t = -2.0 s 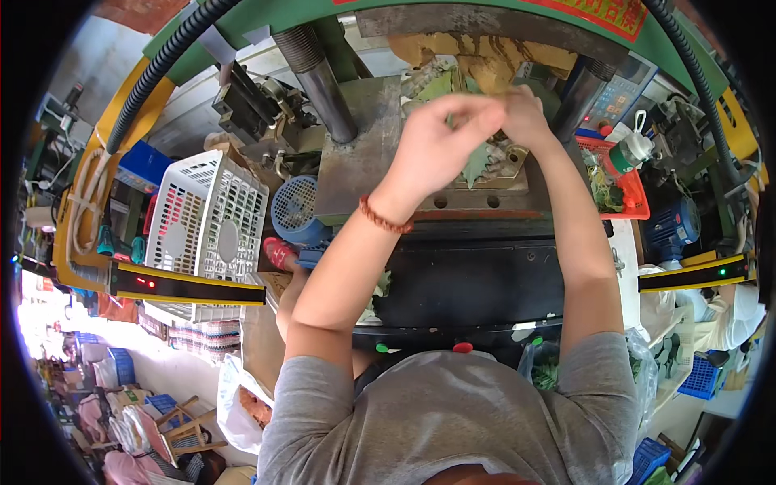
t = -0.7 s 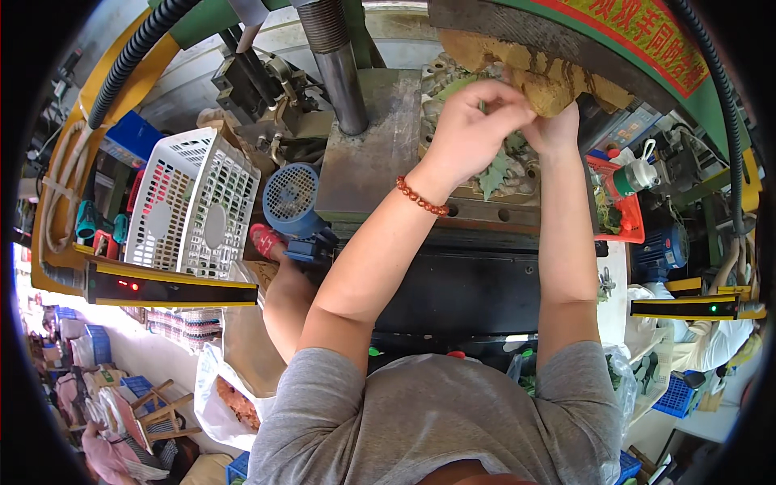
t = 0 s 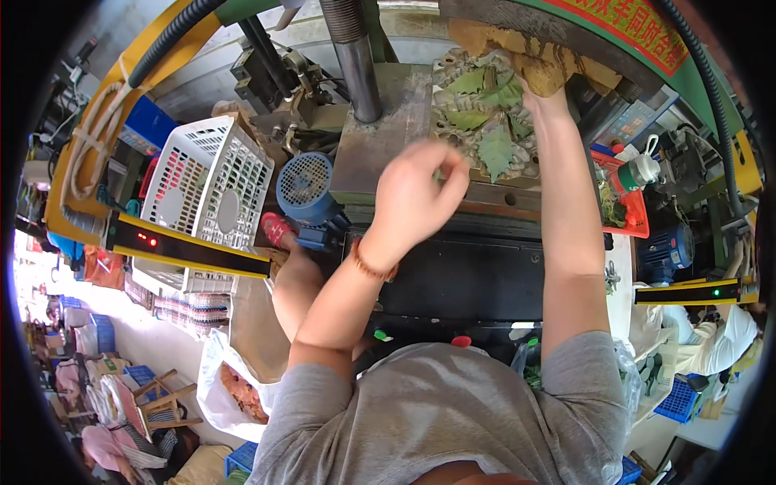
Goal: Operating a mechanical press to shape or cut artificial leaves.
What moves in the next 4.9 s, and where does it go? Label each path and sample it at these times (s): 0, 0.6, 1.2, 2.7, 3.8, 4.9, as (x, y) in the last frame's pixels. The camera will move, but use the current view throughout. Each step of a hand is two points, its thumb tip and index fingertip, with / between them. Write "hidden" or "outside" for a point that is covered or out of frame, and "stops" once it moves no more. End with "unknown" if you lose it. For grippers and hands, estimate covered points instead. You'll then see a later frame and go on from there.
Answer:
green artificial leaf sprig: (502, 92) (466, 284) stops
left hand: (454, 175)/(453, 176) (363, 313)/(351, 317) (379, 330)/(364, 332) (458, 287)/(453, 289) (443, 249)/(439, 252) (438, 251)/(438, 249)
right hand: (535, 49)/(526, 35) (533, 296)/(543, 296) (531, 331)/(544, 337) (463, 290)/(465, 283) (469, 271)/(465, 260) (485, 230)/(486, 217)

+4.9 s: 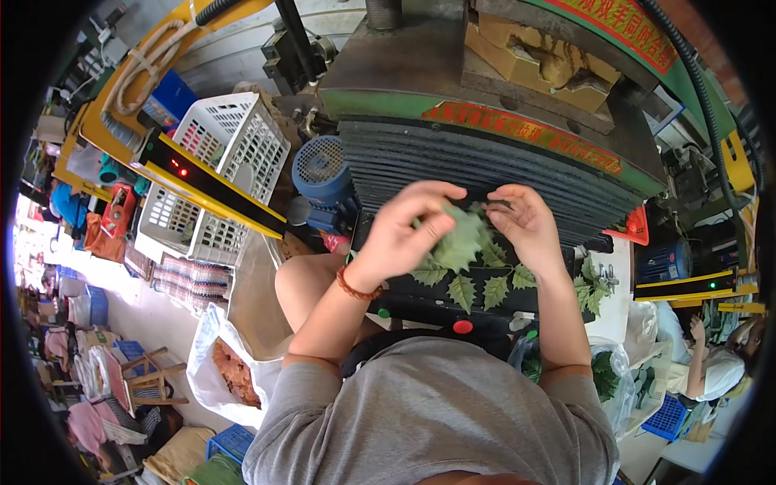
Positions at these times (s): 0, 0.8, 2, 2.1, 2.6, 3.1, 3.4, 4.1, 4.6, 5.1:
stack of green fabric leaves: (456, 238) (578, 337) (441, 136) (457, 138) (429, 146) (421, 163) (445, 162) (416, 185) (417, 181) (443, 174)
green fabric leaf: hidden hidden hidden hidden hidden hidden hidden hidden (442, 186) (494, 124)
left hand: (449, 220)/(449, 219) (410, 330)/(413, 320) (436, 128)/(432, 128) (441, 124)/(437, 126) (420, 143)/(414, 143) (414, 163)/(409, 162) (437, 160)/(430, 146) (421, 182)/(420, 172) (415, 160)/(418, 162) (454, 154)/(448, 153)
right hand: (493, 209)/(495, 197) (525, 193)/(518, 182) (484, 90)/(483, 91) (474, 111)/(470, 117) (490, 85)/(486, 79) (500, 85)/(492, 77) (474, 117)/(466, 103) (489, 116)/(483, 108) (472, 178)/(475, 177) (493, 112)/(503, 108)

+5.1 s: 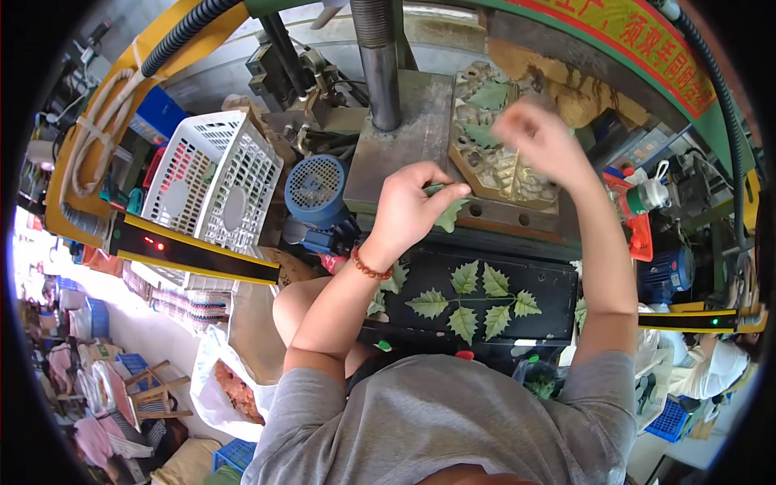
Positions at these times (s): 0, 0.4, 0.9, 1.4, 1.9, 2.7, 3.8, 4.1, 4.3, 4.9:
green artificial leaf sprig: hidden hidden hidden hidden hidden hidden (514, 99) (509, 106) (499, 214) (470, 281)
stack of green fabric leaves: (446, 209) (407, 171) (465, 230) (493, 195) hidden hidden hidden hidden hidden hidden
green fabric leaf: (503, 153) (534, 109) (534, 109) (534, 109) (534, 109) (534, 109) hidden hidden hidden hidden
green fabric leaf: hidden (516, 143) (545, 147) (545, 147) (545, 147) (545, 147) (545, 147) (545, 147) hidden hidden
green fabric leaf: hidden hidden hidden (503, 197) (516, 167) stops
left hand: (458, 187)/(452, 185) (418, 162)/(419, 158) (477, 218)/(470, 212) (464, 197)/(460, 181) (504, 138)/(497, 129) (470, 116)/(466, 115) (515, 119)/(499, 134) (508, 152)/(488, 167) (449, 283)/(440, 290) (385, 343)/(367, 343)
right hand: (502, 136)/(511, 131) (536, 154)/(539, 156) (483, 216)/(489, 210) (513, 218)/(517, 219) (532, 155)/(530, 134) (547, 126)/(543, 119) (562, 76)/(548, 60) (553, 65)/(548, 49) (550, 220)/(550, 216) (528, 359)/(542, 364)

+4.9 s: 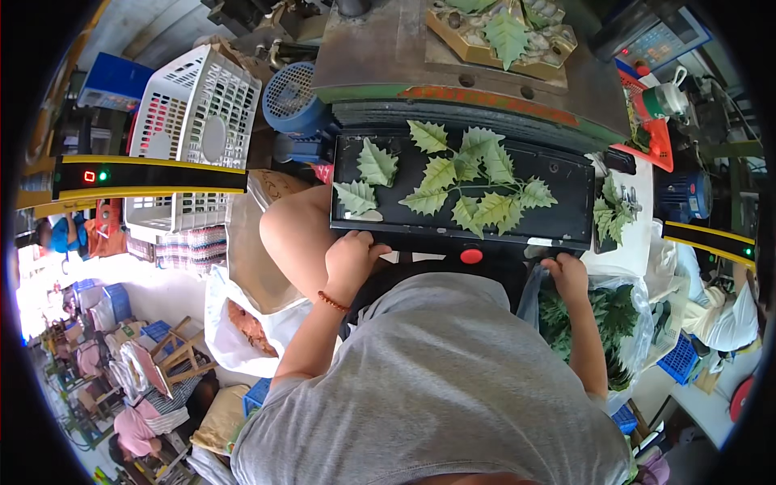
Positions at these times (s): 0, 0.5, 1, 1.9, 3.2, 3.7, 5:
green artificial leaf sprig: (473, 173) (473, 173) (482, 177) (478, 202) stops
stack of green fabric leaves: hidden hidden hidden hidden (468, 185) (458, 186) (454, 94)
left hand: (384, 250)/(366, 253) (386, 249)/(369, 249) (457, 177)/(456, 168) (454, 168)/(449, 160) (435, 164)/(444, 157) (422, 152)/(428, 138) (447, 94)/(450, 90)
right hand: (543, 266)/(558, 273) (545, 258)/(559, 263) (523, 199)/(524, 186) (481, 226)/(486, 201) (485, 189)/(485, 184) (484, 183)/(481, 179) (547, 78)/(546, 74)

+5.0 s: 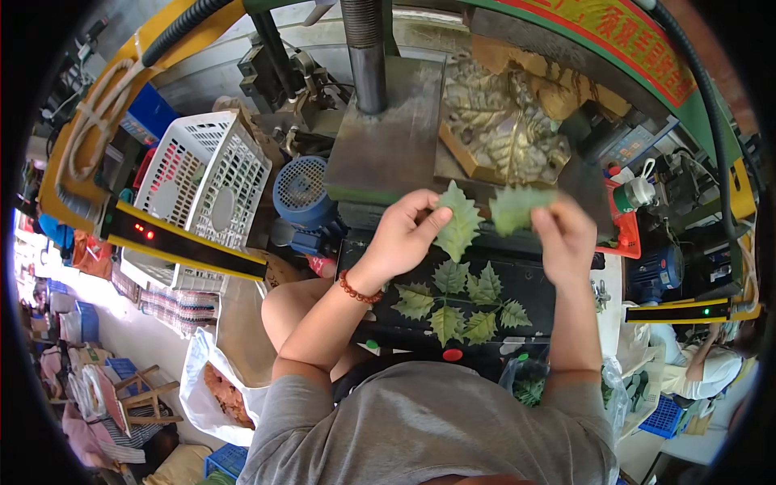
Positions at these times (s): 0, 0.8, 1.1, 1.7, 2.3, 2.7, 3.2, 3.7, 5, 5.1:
stack of green fabric leaves: (456, 221) (439, 195) (436, 183) (434, 197) (434, 204) (422, 243) (413, 228) (403, 213) (390, 205) (455, 233)
green fabric leaf: hidden hidden hidden (464, 119) (480, 101) stops
green fabric leaf: hidden hidden hidden hidden hidden hidden hidden (434, 228) (524, 112) (524, 112)
left hand: (450, 220)/(453, 216) (424, 192)/(424, 191) (431, 179)/(427, 182) (426, 181)/(422, 182) (420, 199)/(416, 183) (437, 218)/(432, 193) (408, 217)/(407, 210) (392, 195)/(388, 196) (400, 184)/(400, 187) (438, 208)/(438, 211)
right hand: (532, 211)/(533, 208) (492, 73)/(503, 77) (497, 110)/(483, 115) (465, 112)/(466, 109) (485, 107)/(477, 93) (480, 122)/(471, 113) (489, 140)/(478, 129) (469, 227)/(475, 223) (482, 234)/(486, 228) (476, 229)/(478, 224)

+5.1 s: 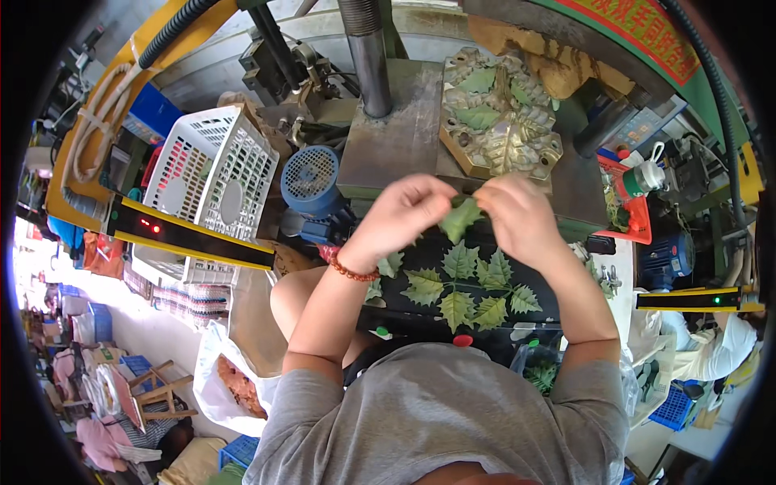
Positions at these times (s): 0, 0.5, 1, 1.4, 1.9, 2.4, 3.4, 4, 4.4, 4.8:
green artificial leaf sprig: hidden hidden hidden hidden hidden hidden (513, 105) (469, 282) stops
stack of green fabric leaves: (456, 216) (427, 182) (453, 184) (473, 197) (446, 224) (438, 233) (419, 254) hidden hidden hidden
green fabric leaf: hidden (534, 199) (520, 118) (528, 128) (528, 128) (528, 128) hidden hidden hidden hidden
green fabric leaf: hidden hidden hidden (476, 194) (501, 151) (502, 149) (504, 150) (504, 150) hidden hidden
left hand: (438, 192)/(439, 194) (424, 168)/(428, 173) (435, 182)/(440, 189) (453, 199)/(450, 193) (446, 217)/(450, 204) (487, 180)/(497, 163) (439, 231)/(426, 245) (377, 336)/(359, 341) (379, 331)/(364, 335) (425, 311)/(415, 307)
right hand: (476, 211)/(478, 205) (517, 187)/(518, 177) (542, 125)/(544, 126) (500, 174)/(503, 173) (511, 167)/(508, 149) (536, 141)/(533, 134) (539, 90)/(534, 87) (527, 341)/(541, 341) (526, 341)/(543, 344) (518, 311)/(526, 301)

